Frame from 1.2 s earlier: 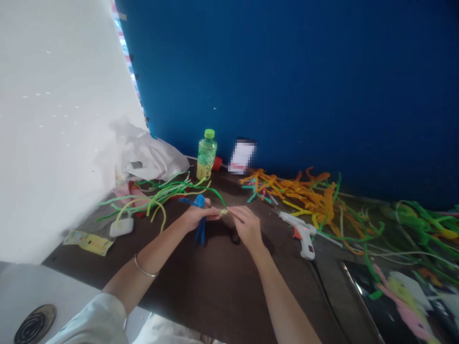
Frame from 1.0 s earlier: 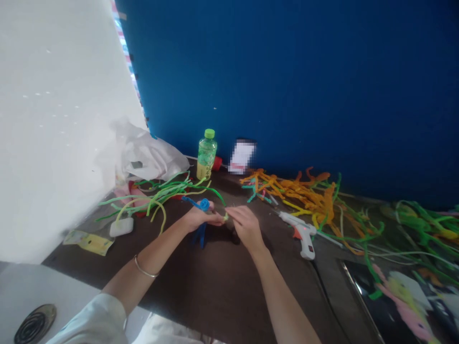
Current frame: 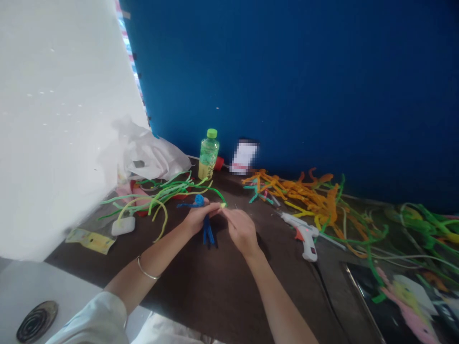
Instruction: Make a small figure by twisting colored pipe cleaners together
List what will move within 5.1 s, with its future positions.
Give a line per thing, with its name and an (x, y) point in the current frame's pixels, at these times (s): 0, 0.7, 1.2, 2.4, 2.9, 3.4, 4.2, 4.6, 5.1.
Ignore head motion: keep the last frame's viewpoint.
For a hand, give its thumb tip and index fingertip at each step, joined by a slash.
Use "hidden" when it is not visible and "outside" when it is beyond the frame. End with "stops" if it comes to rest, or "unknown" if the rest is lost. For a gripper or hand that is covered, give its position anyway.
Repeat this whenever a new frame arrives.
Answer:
left hand: (219, 204)/(208, 202) (220, 206)/(210, 206) (221, 208)/(211, 207) (225, 212)/(218, 211) (222, 208)/(216, 209) (222, 208)/(213, 209) (225, 218)/(213, 212) (225, 218)/(216, 214) (224, 213)/(217, 211)
right hand: (229, 217)/(219, 210) (228, 212)/(226, 211) (225, 215)/(228, 213) (230, 217)/(222, 212) (225, 211)/(228, 216) (225, 212)/(229, 211) (226, 218)/(226, 221) (228, 213)/(228, 217) (227, 213)/(226, 209)

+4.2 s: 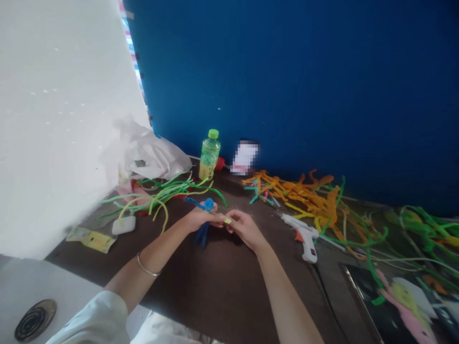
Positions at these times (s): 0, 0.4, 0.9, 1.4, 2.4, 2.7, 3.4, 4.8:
blue pipe cleaner figure: (207, 210) (209, 208) (210, 208) (208, 212) (210, 208) (208, 213) (222, 207) (231, 206)
left hand: (225, 219)/(213, 212) (225, 218)/(217, 215) (224, 213)/(217, 211) (224, 209)/(217, 209) (226, 213)/(215, 211) (224, 209)/(218, 206) (224, 209)/(226, 209) (230, 215)/(230, 211)
right hand: (226, 218)/(227, 221) (229, 214)/(228, 217) (227, 213)/(226, 209) (227, 214)/(225, 215) (227, 213)/(229, 219) (227, 212)/(228, 219) (231, 210)/(234, 206) (230, 210)/(231, 211)

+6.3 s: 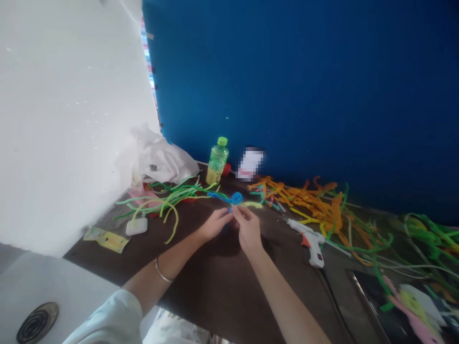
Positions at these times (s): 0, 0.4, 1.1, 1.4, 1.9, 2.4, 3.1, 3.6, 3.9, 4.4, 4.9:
blue pipe cleaner figure: (234, 203) (230, 200) (224, 196) (222, 194) (231, 201) (235, 202) (236, 203) (233, 200) (232, 200) (236, 204) (234, 211)
yellow pipe cleaner: (176, 214) (172, 232) (178, 182) (235, 225) (228, 249) (229, 249) (229, 249) (228, 248) (228, 254) (240, 260) (213, 244)
right hand: (233, 206)/(233, 207) (166, 208)/(159, 209) (190, 150)/(182, 144) (246, 162)/(240, 154) (239, 214)/(236, 210) (240, 220)/(235, 211) (241, 220)/(236, 211) (237, 219)/(233, 208) (241, 214)/(235, 210) stops

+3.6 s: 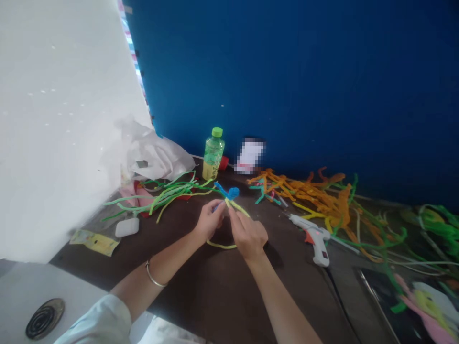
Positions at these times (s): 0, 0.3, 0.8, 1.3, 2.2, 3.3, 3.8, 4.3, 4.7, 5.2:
blue pipe cleaner figure: (229, 197) (229, 197) (233, 202) (230, 209) (237, 205) (233, 211) stops
yellow pipe cleaner: (226, 247) (226, 253) (239, 260) (210, 244) (219, 240) (219, 245) (220, 261) (215, 248) stops
left hand: (227, 202)/(227, 205) (226, 201)/(224, 207) (228, 209)/(225, 212) (231, 214)/(233, 215) (234, 214)/(235, 214) (234, 212)/(233, 213) (229, 220)/(230, 215) (231, 215)/(232, 216) (236, 213)/(234, 210) (232, 212)/(233, 216)
right hand: (234, 218)/(229, 206) (239, 212)/(233, 208) (236, 210)/(233, 209) (237, 210)/(232, 212) (236, 211)/(235, 210) (237, 212)/(237, 210) (235, 214)/(235, 216) (238, 214)/(239, 217) (239, 211)/(239, 215) (238, 213)/(237, 212)

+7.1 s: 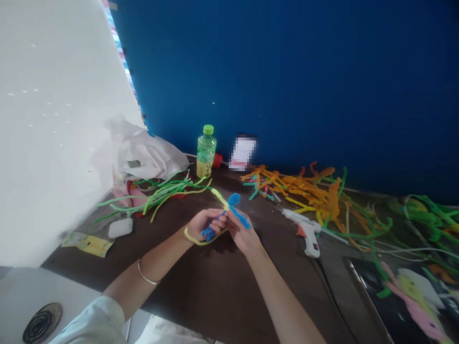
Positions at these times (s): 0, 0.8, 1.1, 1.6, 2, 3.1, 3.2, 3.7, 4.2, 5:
yellow pipe cleaner: (201, 243) (208, 244) (206, 240) (204, 246) (209, 250) (210, 250) (210, 250) (209, 242) (197, 243) (210, 246)
left hand: (224, 213)/(225, 214) (225, 209)/(227, 205) (224, 206)/(225, 206) (222, 211)/(223, 209) (229, 215)/(227, 206) (226, 216)/(231, 210) (227, 216)/(231, 210) (226, 209)/(229, 216) (224, 213)/(224, 214) (228, 210)/(228, 219)

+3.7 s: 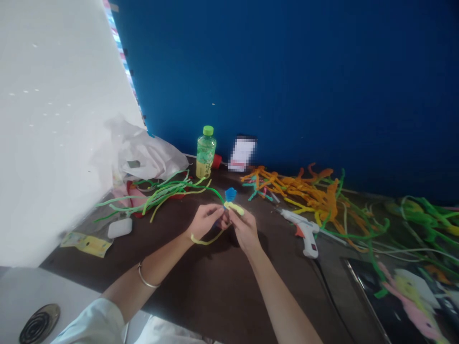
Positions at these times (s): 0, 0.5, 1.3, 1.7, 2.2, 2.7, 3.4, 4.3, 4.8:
yellow pipe cleaner: (208, 243) (197, 243) (209, 246) (201, 241) (205, 244) (212, 253) (209, 240) (216, 246) (214, 242)

